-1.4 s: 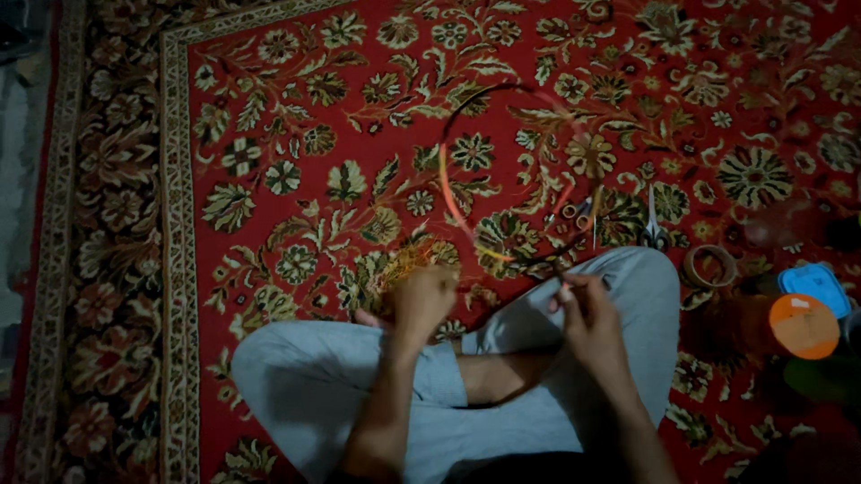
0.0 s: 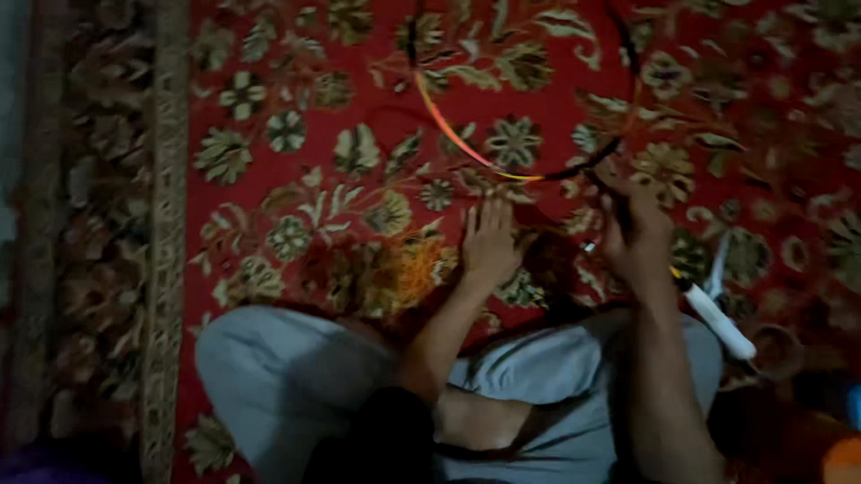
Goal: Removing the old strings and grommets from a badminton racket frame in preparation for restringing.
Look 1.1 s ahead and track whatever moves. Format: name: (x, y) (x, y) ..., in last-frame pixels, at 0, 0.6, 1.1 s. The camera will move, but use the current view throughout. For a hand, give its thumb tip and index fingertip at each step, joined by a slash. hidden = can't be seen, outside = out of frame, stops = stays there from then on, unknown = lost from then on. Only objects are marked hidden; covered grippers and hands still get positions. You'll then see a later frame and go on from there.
orange and black badminton racket with white grip: (592, 168) (520, 177) (503, 199)
pile of cut orange strings: (410, 266) (420, 282) (409, 280)
left hand: (536, 233)/(508, 201) (437, 221)/(423, 196) (356, 234)/(325, 247)
right hand: (604, 199)/(601, 177) (545, 208)/(540, 180) (443, 284)/(461, 217)

